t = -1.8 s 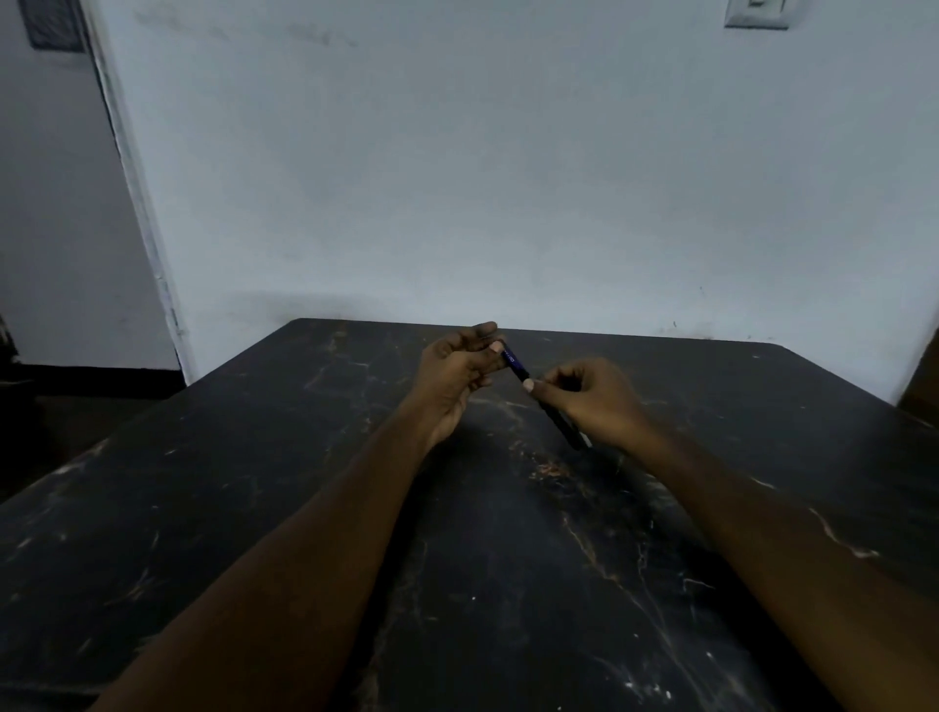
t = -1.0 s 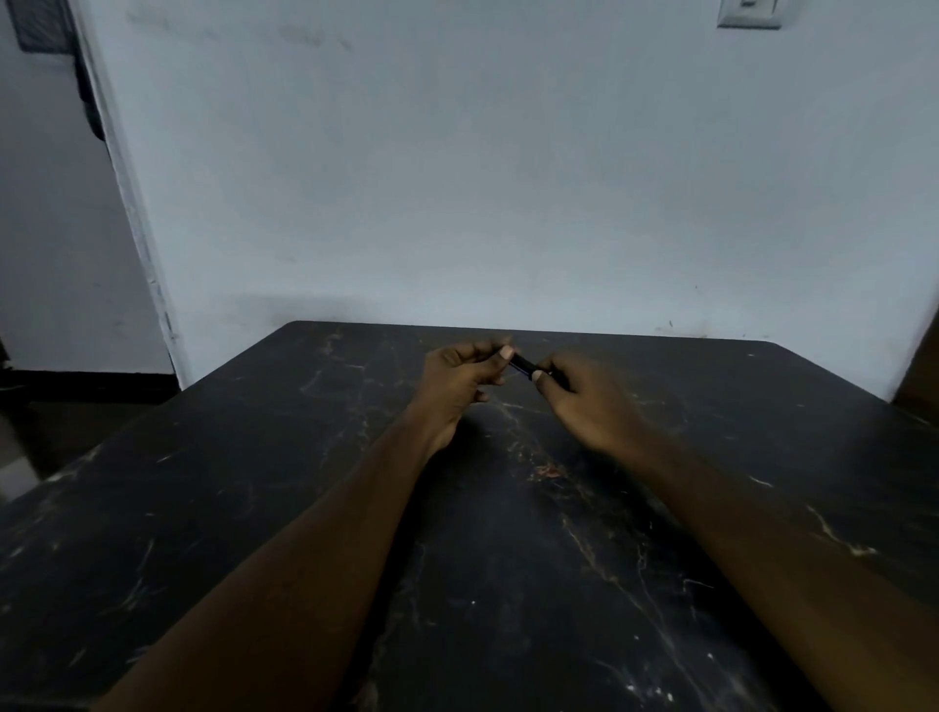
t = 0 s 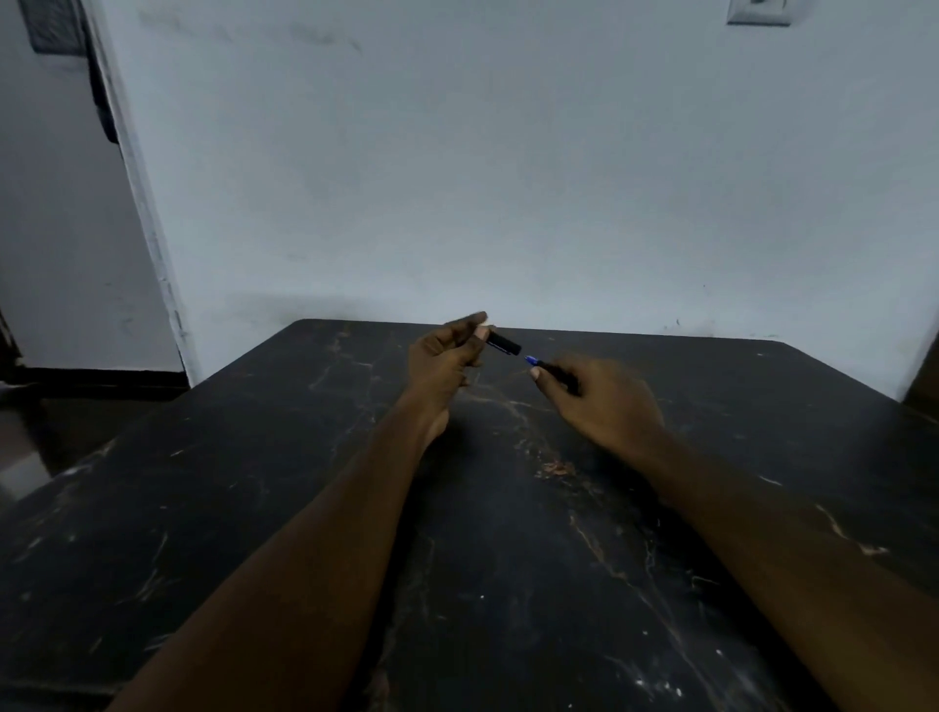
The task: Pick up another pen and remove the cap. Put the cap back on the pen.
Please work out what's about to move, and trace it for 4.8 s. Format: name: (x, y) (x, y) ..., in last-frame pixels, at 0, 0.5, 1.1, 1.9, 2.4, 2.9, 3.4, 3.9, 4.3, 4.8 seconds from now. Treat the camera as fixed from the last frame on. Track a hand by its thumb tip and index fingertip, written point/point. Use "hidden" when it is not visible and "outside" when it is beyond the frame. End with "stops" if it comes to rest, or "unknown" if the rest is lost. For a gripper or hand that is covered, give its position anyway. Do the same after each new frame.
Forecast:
black pen: (569, 380) (585, 368) (566, 367) stops
black pen cap: (502, 342) (486, 408) stops
blue and black pen tip section: (540, 364) (562, 349) (530, 343) stops
left hand: (484, 333)/(483, 318) (488, 384)/(484, 392) (519, 347)/(523, 343) (519, 322)/(525, 334) (517, 325)/(522, 332) (523, 329)/(534, 327) (521, 330)/(529, 321) (514, 326)/(531, 324) (523, 323)/(515, 345) (518, 330)/(521, 333)
right hand: (539, 367)/(550, 385) (568, 365)/(569, 357) (547, 364)/(548, 380) (539, 361)/(544, 390) (545, 358)/(540, 381) stops

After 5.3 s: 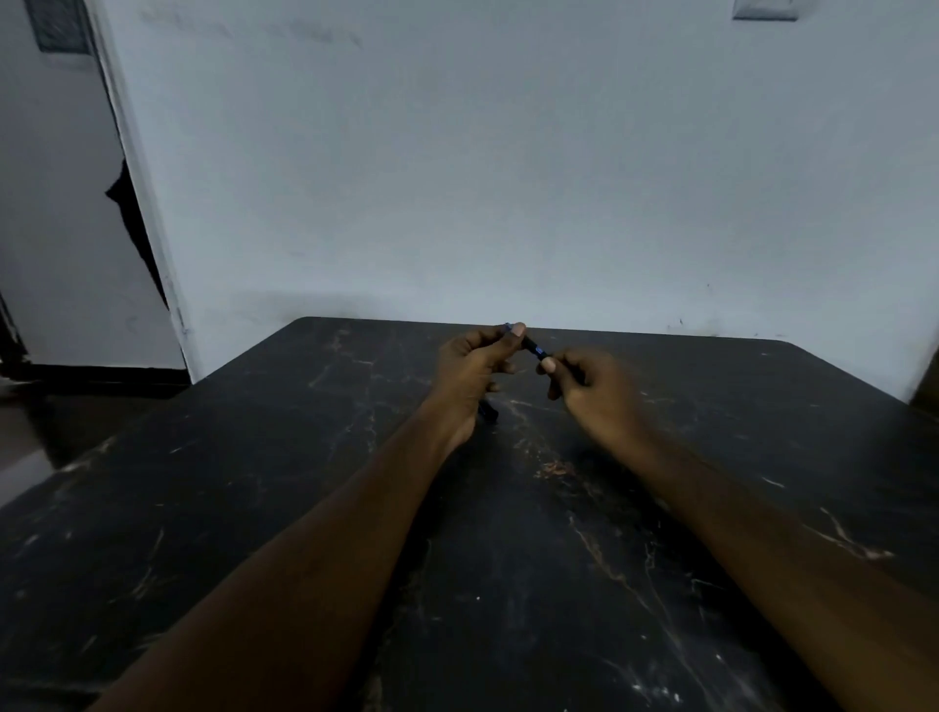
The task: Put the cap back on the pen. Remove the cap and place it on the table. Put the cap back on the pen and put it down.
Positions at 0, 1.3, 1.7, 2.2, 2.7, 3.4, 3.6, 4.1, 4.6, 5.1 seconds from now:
black pen: (569, 371) (587, 359) (588, 360) (591, 360) (581, 371) (581, 376) (617, 366) (593, 370) (646, 347) (659, 386)
blue and black pen tip section: (525, 341) (497, 353) (503, 392) (500, 407) stops
blue ink refill: hidden (566, 344) (566, 345) (568, 345) (556, 355) (535, 355) (518, 341) (544, 376) (608, 347) (640, 401)
left hand: (520, 328)/(523, 338) (504, 341)/(505, 354) (518, 388)/(503, 378) (491, 392)/(500, 381) (500, 344)/(502, 344) (500, 320)/(504, 331) (475, 310)/(480, 319) (508, 333)/(510, 346) (508, 332)/(508, 340) (512, 333)/(515, 351)
right hand: (546, 359)/(542, 383) (572, 349)/(564, 348) (572, 350)/(563, 348) (574, 352)/(565, 348) (559, 359)/(551, 357) (546, 369)/(541, 361) (587, 356)/(579, 360) (545, 372)/(566, 394) (610, 342)/(609, 352) (636, 392)/(655, 412)

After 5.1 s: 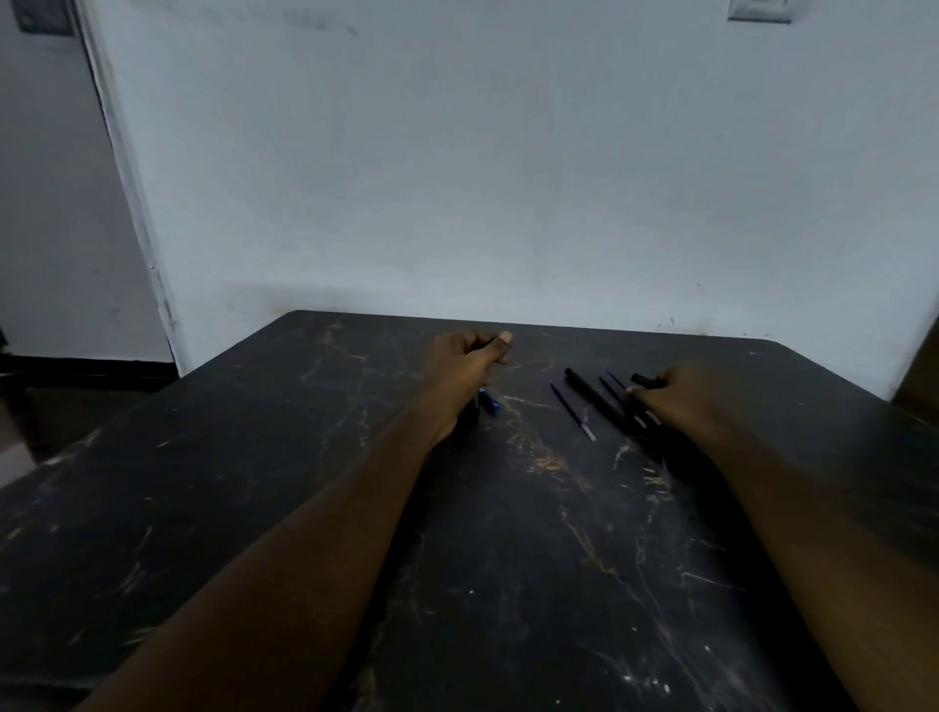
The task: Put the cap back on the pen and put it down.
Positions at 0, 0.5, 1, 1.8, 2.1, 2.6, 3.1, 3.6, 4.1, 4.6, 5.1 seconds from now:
black pen: (651, 383) (654, 381) (592, 380) (584, 360) (578, 365) (577, 344) (575, 375) (579, 374) (568, 378) (567, 375) (578, 368)
blue ink refill: (574, 413) (574, 413) (574, 413) (544, 364) (532, 367) (500, 343) (492, 335) (498, 338) (530, 357) (534, 357) (546, 343)
left hand: (507, 330)/(509, 347) (508, 332)/(511, 349) (506, 328)/(507, 346) (498, 306)/(498, 326) (507, 319)/(515, 329) (465, 307)/(474, 321) (454, 306)/(460, 316) (464, 306)/(471, 319) (513, 329)/(515, 342) (518, 332)/(523, 349) (496, 373)/(502, 357)
right hand: (628, 390)/(647, 409) (627, 385)/(643, 406) (567, 388)/(589, 399) (545, 358)/(562, 384) (533, 360)/(550, 387) (578, 334)/(569, 351) (557, 373)/(561, 366) (557, 371)/(559, 365) (540, 374)/(542, 375) (542, 369)/(539, 374) (555, 355)/(552, 373)

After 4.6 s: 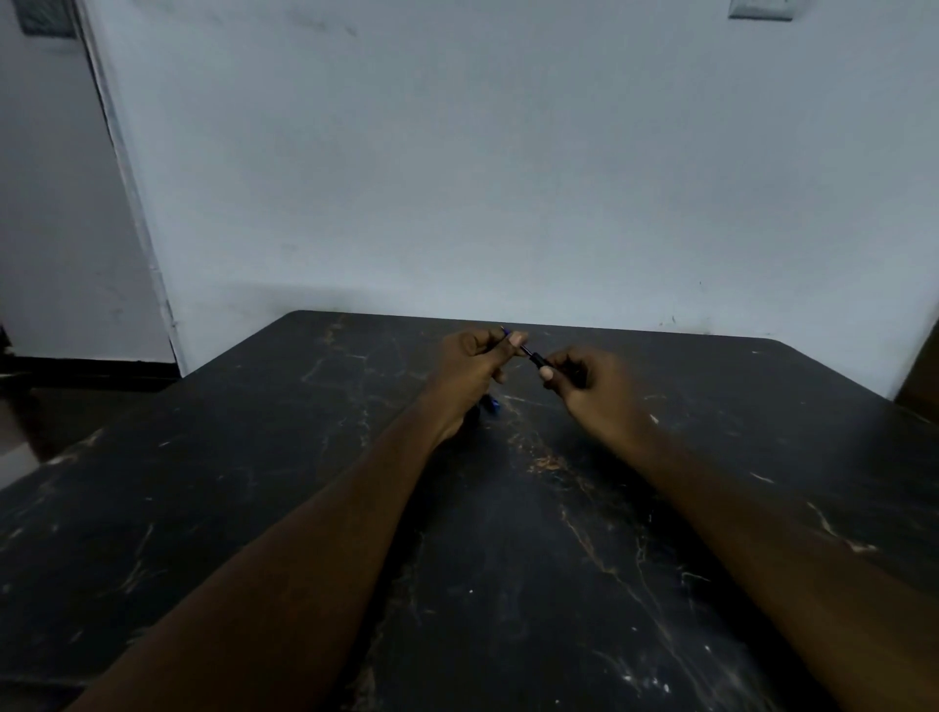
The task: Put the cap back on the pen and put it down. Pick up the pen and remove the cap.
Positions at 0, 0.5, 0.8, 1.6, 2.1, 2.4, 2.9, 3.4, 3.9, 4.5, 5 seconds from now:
blue and black pen tip section: (490, 402) (490, 402) (487, 393) (487, 319) (476, 322) (484, 325) (488, 330) (491, 342) (514, 341) stops
blue ink refill: (534, 357) (546, 342) (549, 342) (543, 351) (542, 352) (539, 353) (538, 356) (532, 360) hidden hidden hidden
left hand: (519, 331)/(524, 348) (497, 372)/(502, 357) (495, 396)/(506, 390) (484, 320)/(490, 314) (480, 322)/(483, 319) (488, 323)/(488, 323) (491, 328)/(493, 327) (494, 343)/(498, 339) (517, 346)/(519, 339) (510, 333)/(521, 324) (506, 320)/(509, 335)
right hand: (542, 368)/(540, 373) (555, 354)/(553, 372) (558, 354)/(554, 373) (549, 365)/(555, 366) (553, 365)/(552, 362) (551, 365)/(551, 363) (550, 371)/(551, 362) (547, 377)/(549, 366) (534, 371)/(536, 367) (538, 359)/(534, 370) (535, 363)/(535, 367)

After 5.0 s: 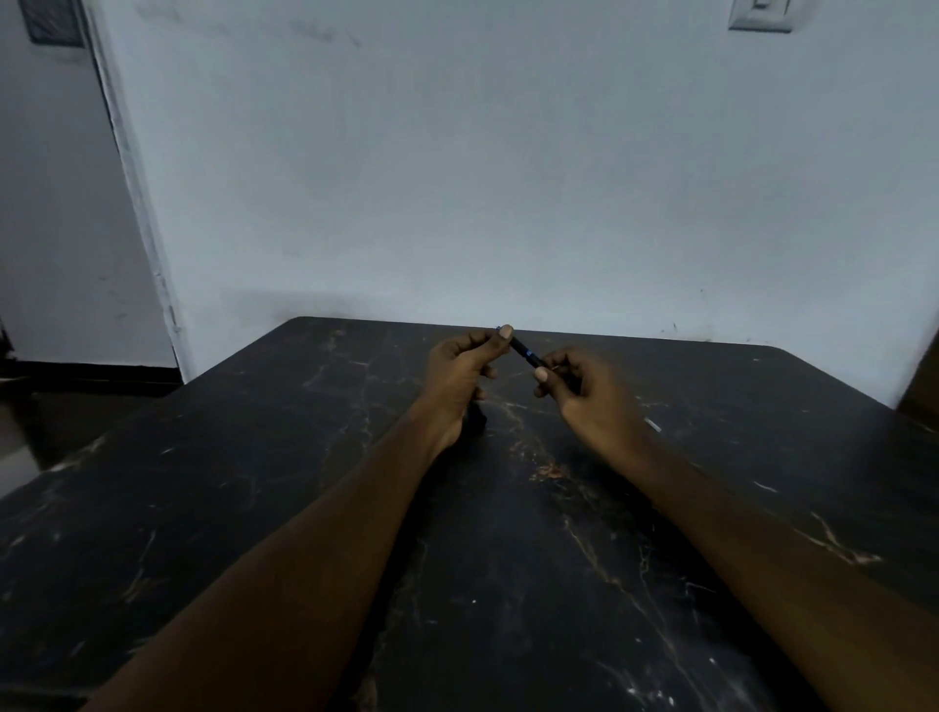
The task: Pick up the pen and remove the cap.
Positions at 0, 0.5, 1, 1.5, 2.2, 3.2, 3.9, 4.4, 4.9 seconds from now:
left hand: (508, 327)/(511, 343) (509, 326)/(512, 343) (510, 335)/(518, 332) (511, 333)/(516, 338) (510, 333)/(512, 343) (510, 328)/(514, 340) (507, 336)/(511, 347) (511, 339)/(512, 349) (487, 326)/(494, 342)

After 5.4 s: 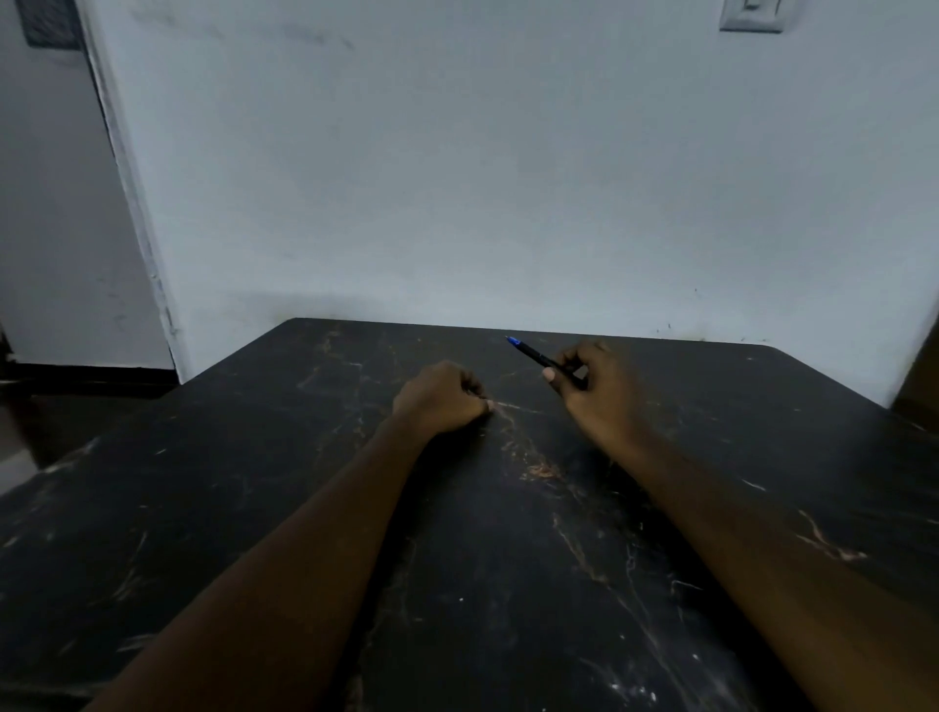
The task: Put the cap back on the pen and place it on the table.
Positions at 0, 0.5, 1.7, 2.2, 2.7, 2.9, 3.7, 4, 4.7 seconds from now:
black pen: (563, 371) (555, 379) (549, 387) (546, 386) (497, 423) (496, 426) (499, 433) (499, 436) hidden
black pen cap: (472, 402) (463, 343) (503, 362) (501, 361) (498, 385) (496, 392) (492, 404) hidden hidden
blue ink refill: hidden hidden hidden hidden hidden hidden hidden (622, 409) (581, 428)
blue ink refill: hidden hidden hidden hidden hidden hidden hidden (617, 411) (577, 429)
black capped pen: hidden hidden hidden hidden (596, 412) (588, 412) (535, 427) (535, 427) (516, 432)
left hand: (494, 401)/(487, 398) (450, 331)/(470, 343) (496, 356)/(508, 357) (492, 348)/(504, 352) (500, 361)/(502, 369) (500, 371)/(497, 380) (497, 395)/(499, 393) (526, 389)/(508, 389) (524, 407)/(525, 401)
right hand: (548, 369)/(556, 367) (538, 378)/(545, 377) (537, 383)/(541, 394) (532, 378)/(538, 400) (590, 396)/(599, 406) (576, 399)/(591, 414) (552, 388)/(569, 412) (612, 390)/(620, 409) (571, 418)/(587, 431)

